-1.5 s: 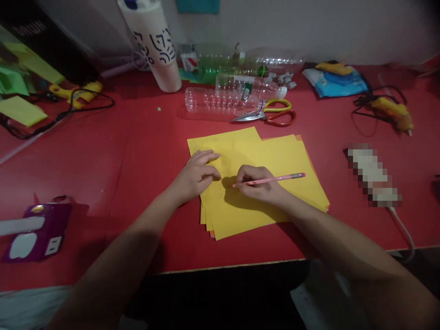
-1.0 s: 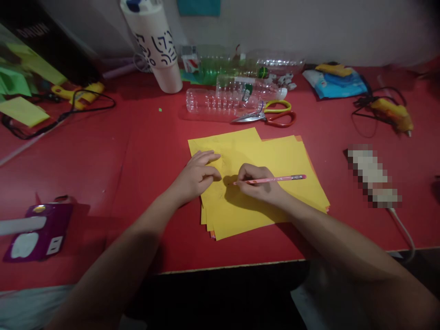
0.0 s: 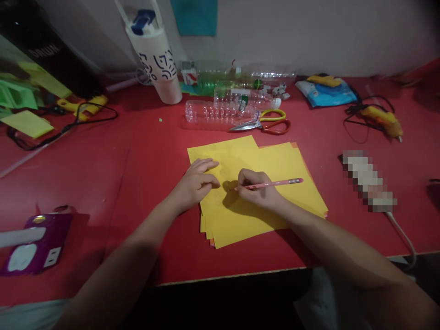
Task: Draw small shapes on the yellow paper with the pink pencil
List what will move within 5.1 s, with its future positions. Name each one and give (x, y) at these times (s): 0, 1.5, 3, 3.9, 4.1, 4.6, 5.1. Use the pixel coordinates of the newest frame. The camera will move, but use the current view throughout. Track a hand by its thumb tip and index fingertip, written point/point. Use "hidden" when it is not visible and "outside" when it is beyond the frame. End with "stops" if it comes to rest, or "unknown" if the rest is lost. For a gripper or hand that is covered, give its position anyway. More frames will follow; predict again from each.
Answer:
pink pencil: (269, 184) (266, 188) (272, 186) (271, 191) stops

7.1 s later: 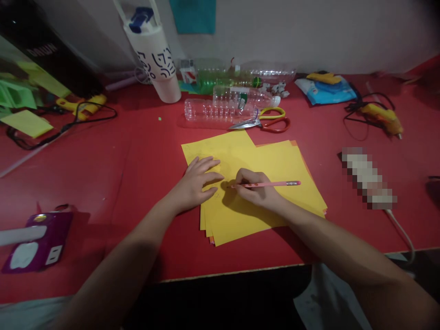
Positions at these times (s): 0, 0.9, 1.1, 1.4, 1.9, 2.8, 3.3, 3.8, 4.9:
pink pencil: (267, 184) (269, 183) (269, 184) (268, 183) (265, 186) (266, 188) (269, 186) (269, 187) (286, 165)
left hand: (215, 187)/(223, 180) (216, 187)/(223, 181) (216, 187)/(223, 181) (216, 187)/(223, 181) (215, 187)/(223, 180) (216, 187)/(222, 181) (215, 187)/(223, 180) (215, 187)/(223, 180) (210, 179)/(220, 173)
right hand: (236, 188)/(241, 189) (239, 190)/(245, 191) (240, 190)/(244, 192) (240, 191)/(243, 192) (236, 191)/(241, 192) (236, 190)/(242, 192) (238, 188)/(245, 190) (238, 189)/(245, 191) (265, 153)/(262, 148)

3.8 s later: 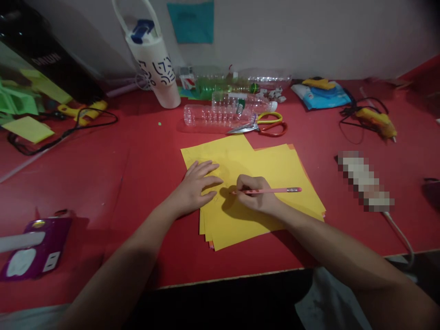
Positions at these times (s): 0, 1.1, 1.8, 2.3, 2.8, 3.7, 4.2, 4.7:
pink pencil: (267, 191) (284, 168) (262, 175) (263, 173) (253, 180) (263, 189) (281, 156) (278, 158)
yellow paper sheet with small drawings: (231, 189) (234, 189) (232, 184) (238, 195) (243, 193) (254, 193) stops
left hand: (215, 191)/(222, 184) (209, 183)/(219, 176) (194, 168)/(197, 157) (209, 183)/(216, 167) (210, 178)/(211, 156) (214, 177)/(216, 165) (217, 162)/(226, 165) (217, 165)/(228, 171)
right hand: (237, 193)/(244, 195) (263, 157)/(260, 152) (248, 167)/(247, 154) (252, 167)/(248, 155) (243, 175)/(235, 164) (248, 197)/(238, 176) (253, 157)/(253, 158) (252, 161)/(254, 160)

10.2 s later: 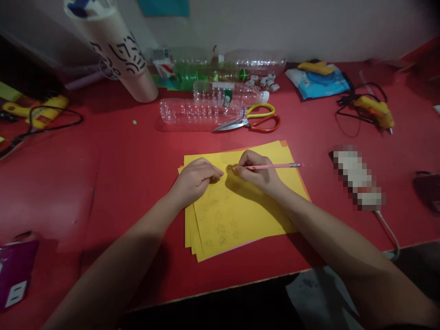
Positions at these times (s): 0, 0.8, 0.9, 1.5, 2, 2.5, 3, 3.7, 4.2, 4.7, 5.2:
pink pencil: (267, 167) (264, 170) (264, 170) (267, 170) (271, 169) (272, 167) (272, 170) (267, 175) (283, 157) (268, 176) (268, 172)
right hand: (238, 169)/(243, 170) (233, 169)/(240, 172) (232, 169)/(240, 172) (236, 168)/(242, 171) (241, 167)/(246, 170) (241, 166)/(248, 169) (240, 169)/(246, 171) (237, 173)/(242, 176) (244, 156)/(250, 164) (236, 177)/(240, 176) (235, 176)/(242, 179)

